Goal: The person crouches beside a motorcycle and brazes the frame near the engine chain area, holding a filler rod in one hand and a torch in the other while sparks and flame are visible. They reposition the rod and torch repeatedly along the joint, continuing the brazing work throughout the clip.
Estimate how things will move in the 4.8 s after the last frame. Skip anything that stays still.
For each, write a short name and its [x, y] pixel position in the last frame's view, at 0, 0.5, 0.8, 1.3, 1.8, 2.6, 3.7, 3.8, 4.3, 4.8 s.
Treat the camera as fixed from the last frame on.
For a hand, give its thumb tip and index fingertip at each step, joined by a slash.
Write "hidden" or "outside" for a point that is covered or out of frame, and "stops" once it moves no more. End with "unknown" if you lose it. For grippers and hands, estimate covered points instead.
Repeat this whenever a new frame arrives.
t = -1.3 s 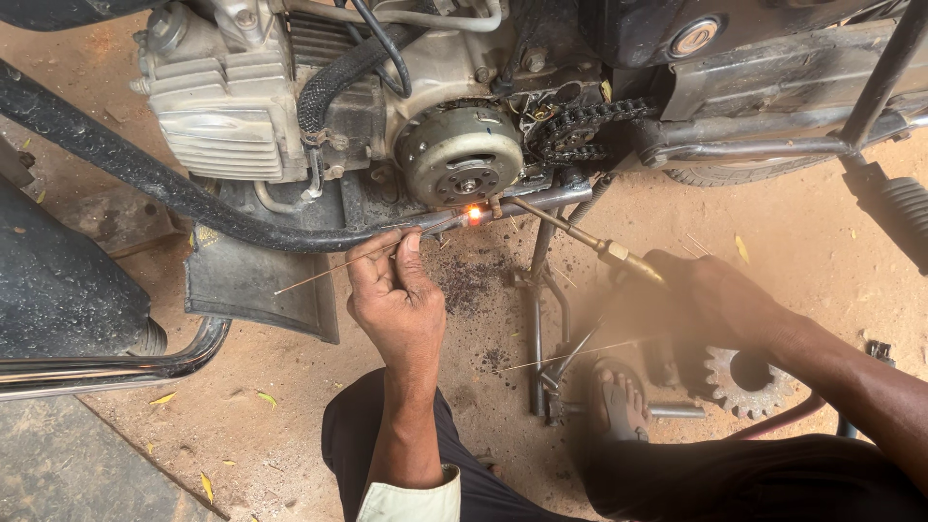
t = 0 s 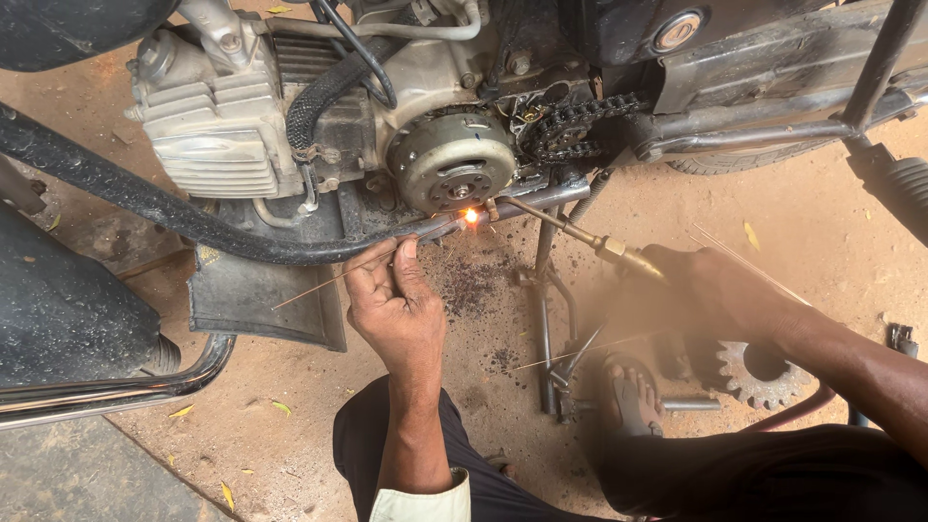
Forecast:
thin filler rod: [368, 261] [371, 262] [374, 261] [378, 259] [380, 258] [383, 258] stops
left hand: [409, 246]/[393, 242] [410, 246]/[396, 242] [410, 245]/[397, 240] [413, 243]/[399, 237] [416, 242]/[402, 236] [419, 242]/[404, 237] stops
right hand: [640, 295]/[630, 267] [632, 292]/[627, 274] [626, 287]/[623, 283] [626, 288]/[626, 270] [625, 284]/[622, 265] [627, 288]/[618, 260] [624, 295]/[618, 262] [625, 293]/[618, 262] [625, 289]/[617, 260] [633, 294]/[607, 258]

